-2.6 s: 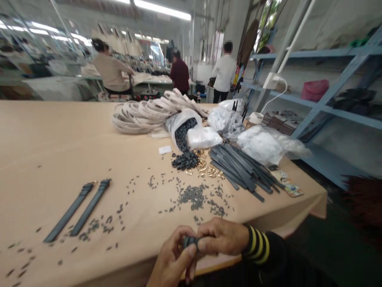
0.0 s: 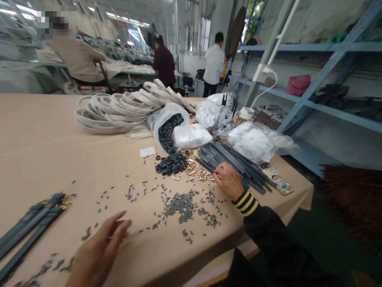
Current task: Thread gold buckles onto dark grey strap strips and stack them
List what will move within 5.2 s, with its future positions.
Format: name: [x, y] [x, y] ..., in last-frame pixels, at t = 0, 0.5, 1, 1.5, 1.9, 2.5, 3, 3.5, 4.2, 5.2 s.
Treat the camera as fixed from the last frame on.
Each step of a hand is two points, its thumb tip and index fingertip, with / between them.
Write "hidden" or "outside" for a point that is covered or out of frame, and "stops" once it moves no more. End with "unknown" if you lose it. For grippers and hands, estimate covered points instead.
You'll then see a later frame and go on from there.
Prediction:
dark grey strap strip: [210, 169] [184, 254] [200, 284] [203, 284] [202, 283] [187, 268] [184, 269] [188, 268] [196, 220] [205, 207]
left hand: [134, 220]/[130, 214] [162, 247]/[169, 252] [166, 256]/[169, 282] [167, 255]/[173, 260] [167, 255]/[173, 260] [164, 262]/[170, 268] [168, 269]/[166, 265] [184, 258]/[186, 263] [194, 225]/[196, 227] [168, 175]/[169, 175]
right hand: [215, 175]/[215, 176] [196, 253]/[194, 262] [194, 281]/[198, 286] [194, 280]/[199, 280] [193, 280]/[199, 278] [190, 273]/[180, 273] [192, 273]/[183, 270] [190, 279]/[191, 286] [200, 223]/[198, 230] [201, 201]/[201, 213]

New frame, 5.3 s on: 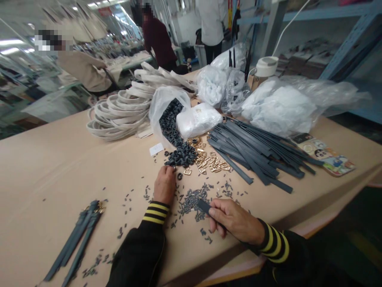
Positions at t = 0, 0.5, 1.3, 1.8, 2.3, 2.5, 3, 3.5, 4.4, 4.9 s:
dark grey strap strip: [216, 214] [210, 224] [220, 255] [214, 249] [215, 227] [215, 211] [219, 200] [237, 235] [230, 251] [234, 269]
gold buckle: hidden hidden hidden hidden hidden hidden hidden [211, 223] [222, 268] [213, 257]
small dark keeper loop: [174, 170] [190, 217] [210, 250] [206, 247] [211, 224] [213, 209] hidden hidden hidden hidden
left hand: [176, 173]/[177, 171] [191, 225]/[187, 220] [212, 258]/[209, 257] [212, 246]/[213, 246] [200, 214]/[201, 226] [200, 199]/[201, 210] [189, 171]/[191, 174] [211, 227]/[214, 231] [219, 260]/[220, 256] [213, 256]/[214, 251]
right hand: [207, 210]/[211, 224] [206, 223]/[209, 234] [220, 251]/[230, 262] [212, 239]/[209, 230] [216, 230]/[212, 231] [216, 211]/[215, 213] [214, 199]/[216, 202] [219, 220]/[219, 231] [226, 245]/[225, 248] [232, 266]/[227, 263]

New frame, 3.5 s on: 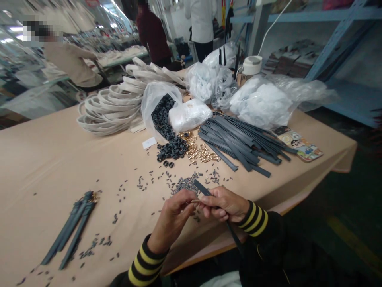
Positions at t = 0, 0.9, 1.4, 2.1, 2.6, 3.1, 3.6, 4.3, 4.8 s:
dark grey strap strip: [217, 209] [213, 224] [214, 235] [201, 226] [202, 230] [201, 233] [201, 239] [198, 234] [205, 253]
gold buckle: [196, 201] [203, 234] [196, 227] [201, 230] [205, 232] [205, 232] [202, 237] [198, 232] [198, 243]
left hand: [196, 204]/[199, 208] [201, 228]/[202, 226] [196, 225]/[198, 223] [200, 229]/[204, 233] [201, 230]/[205, 229] [200, 231]/[203, 233] [199, 235]/[201, 238] [195, 239]/[199, 236] [200, 249]/[200, 247]
right hand: [202, 197]/[203, 207] [209, 220]/[209, 222] [212, 233]/[209, 232] [206, 231]/[204, 232] [209, 228]/[209, 231] [206, 233]/[208, 225] [200, 244]/[208, 238] [203, 229]/[208, 231] [203, 244]/[206, 243]

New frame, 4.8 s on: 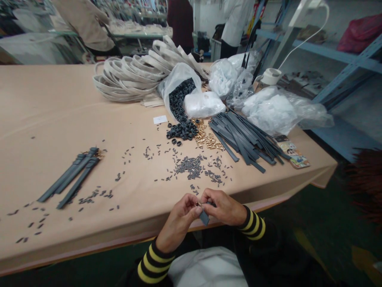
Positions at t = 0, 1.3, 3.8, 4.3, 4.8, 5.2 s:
dark grey strap strip: [204, 213] [191, 187] hidden [203, 181] [204, 186] [203, 193]
gold buckle: [199, 205] [182, 185] hidden [188, 193] [190, 197] [184, 199]
left hand: [202, 207]/[200, 208] [190, 185]/[189, 193] unknown
right hand: [202, 208]/[204, 207] [195, 188]/[197, 193] unknown

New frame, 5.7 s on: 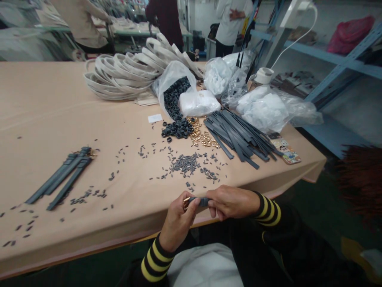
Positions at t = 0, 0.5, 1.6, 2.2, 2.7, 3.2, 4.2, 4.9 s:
dark grey strap strip: [204, 203] [203, 202] [204, 207] [201, 201] [202, 200] [207, 208] [185, 202] [162, 186]
gold buckle: [187, 203] [188, 204] hidden [185, 210] [186, 214] [189, 223] hidden [151, 178]
small dark keeper loop: [202, 203] [201, 202] hidden hidden [197, 207] [199, 219] hidden [161, 185]
left hand: [197, 199]/[194, 206] [199, 202]/[196, 208] [203, 211]/[204, 211] [193, 210]/[193, 204] [194, 214]/[194, 208] [207, 227]/[204, 216] [177, 205]/[176, 202] [153, 174]/[155, 175]
right hand: [211, 205]/[215, 217] [205, 202]/[215, 210] [207, 212]/[214, 221] [199, 205]/[206, 200] [201, 211]/[206, 218] [202, 221]/[214, 232] [184, 208]/[182, 210] [158, 183]/[160, 190]

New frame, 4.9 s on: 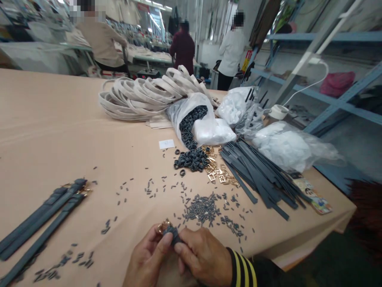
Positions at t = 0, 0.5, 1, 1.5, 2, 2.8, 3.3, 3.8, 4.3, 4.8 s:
dark grey strap strip: [175, 239] [126, 238] [63, 237] stops
dark grey strap strip: hidden [237, 171] [241, 169] outside [219, 256] [231, 282] outside [220, 255] [230, 228] [236, 229]
gold buckle: [164, 228] [128, 209] [91, 190] stops
small dark keeper loop: [172, 234] [132, 219] [84, 202] stops
small dark keeper loop: hidden hidden hidden [185, 172] [185, 172] [185, 172] [185, 172] [185, 172] [185, 172] [203, 193]
right hand: [179, 247]/[181, 259] [241, 176]/[243, 176] [248, 175]/[244, 176] [238, 279]/[237, 284] [251, 257]/[251, 257] [232, 286]/outside outside [220, 259]/[218, 262] [223, 220]/[221, 225] [230, 222]/[227, 227]

